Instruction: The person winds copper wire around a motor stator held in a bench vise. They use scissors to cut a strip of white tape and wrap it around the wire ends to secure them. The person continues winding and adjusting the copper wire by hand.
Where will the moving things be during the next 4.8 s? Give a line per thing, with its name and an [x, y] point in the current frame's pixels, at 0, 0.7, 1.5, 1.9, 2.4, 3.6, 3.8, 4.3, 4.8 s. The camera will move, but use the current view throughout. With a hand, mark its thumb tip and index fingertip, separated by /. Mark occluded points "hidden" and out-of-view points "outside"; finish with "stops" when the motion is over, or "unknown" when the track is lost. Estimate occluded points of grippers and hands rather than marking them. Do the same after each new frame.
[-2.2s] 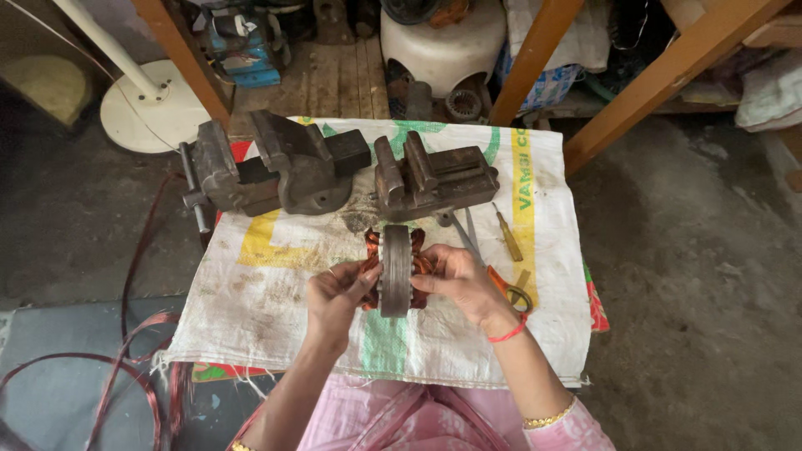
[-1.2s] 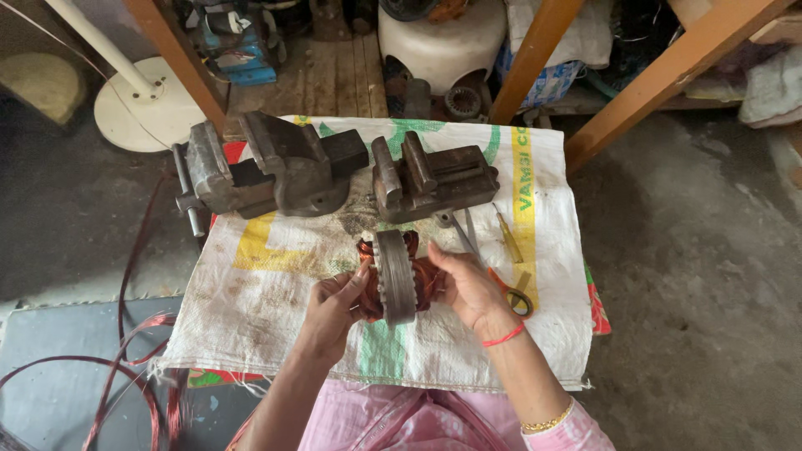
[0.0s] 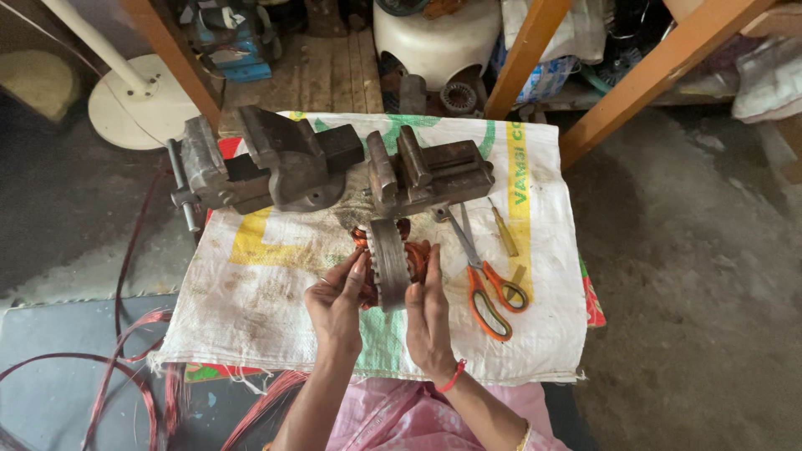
motor stator with copper windings: [388, 264] [392, 259] [387, 257] [388, 258] [389, 260] [396, 265] [385, 260] [379, 271] [405, 280]
left hand: [363, 266]/[362, 251] [352, 281]/[359, 275] [359, 283]/[355, 280] [356, 277]/[354, 281] [347, 277]/[350, 269] [358, 280]/[362, 275] [380, 283]/[371, 275] [377, 291]/[372, 260] [389, 288]/[394, 266]
right hand: [418, 283]/[439, 246] [421, 259]/[415, 268] [396, 266]/[401, 249] [392, 271]/[402, 240] [393, 272]/[401, 256] [402, 296]/[434, 291] [401, 270]/[411, 253] [387, 231]/[390, 222] [393, 232]/[383, 224]

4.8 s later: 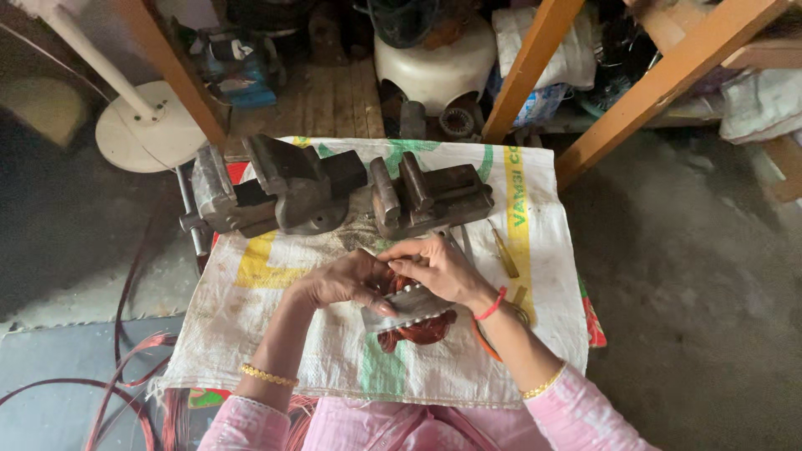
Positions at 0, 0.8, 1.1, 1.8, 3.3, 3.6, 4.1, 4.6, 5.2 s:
left hand: [391, 316]/[397, 293] [429, 315]/[358, 240] [432, 313]/[367, 241] [426, 297]/[401, 292] [414, 327]/[403, 294] [413, 320]/[403, 287] [415, 322]/[403, 291] [419, 322]/[399, 283] [426, 314]/[400, 282]
right hand: [395, 261]/[385, 253] [407, 242]/[376, 277] [423, 234]/[395, 275] [395, 277]/[402, 281] [421, 325]/[414, 311] [418, 284]/[410, 275] [411, 279]/[416, 282] [415, 281]/[411, 282] [406, 290]/[399, 270]

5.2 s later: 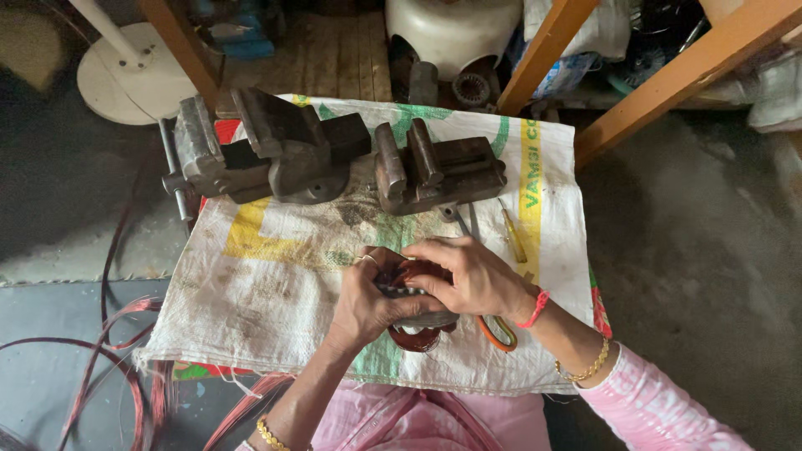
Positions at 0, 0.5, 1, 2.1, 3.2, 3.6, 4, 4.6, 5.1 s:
motor stator with copper windings: [419, 306] [424, 309] [429, 310] [422, 302] [430, 273] [432, 264] stops
left hand: [433, 308]/[405, 270] [440, 305]/[413, 275] [437, 306]/[420, 275] [406, 266]/[414, 257] [433, 265]/[400, 212] [470, 290]/[384, 224] [483, 299]/[401, 234] [474, 294]/[420, 245] [464, 296]/[403, 244]
right hand: [413, 283]/[407, 259] [431, 281]/[428, 270] [420, 271]/[412, 258] [427, 278]/[423, 262] [441, 246]/[423, 222] [436, 243]/[397, 229] [435, 239]/[425, 229] [443, 245]/[429, 234] [420, 246]/[413, 244]

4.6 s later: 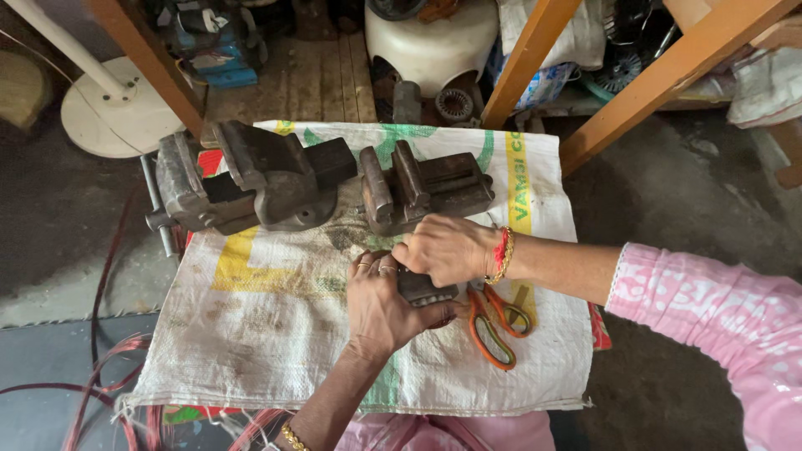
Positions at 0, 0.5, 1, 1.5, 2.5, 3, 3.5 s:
motor stator with copper windings: [421, 287] [418, 288] [409, 303] [396, 304] [398, 315] [393, 334] [393, 348]
left hand: [463, 316]/[408, 269] [454, 319]/[391, 269] [407, 263]/[386, 289] [365, 285]/[372, 294] [368, 290]/[371, 300] [362, 310]/[378, 343] [378, 320]/[368, 373]
right hand: [431, 267]/[417, 257] [408, 271]/[401, 269] [401, 267]/[392, 252] [450, 309]/[450, 316] [476, 316]/[476, 297] [416, 336]/[409, 321] [403, 333]/[407, 341]

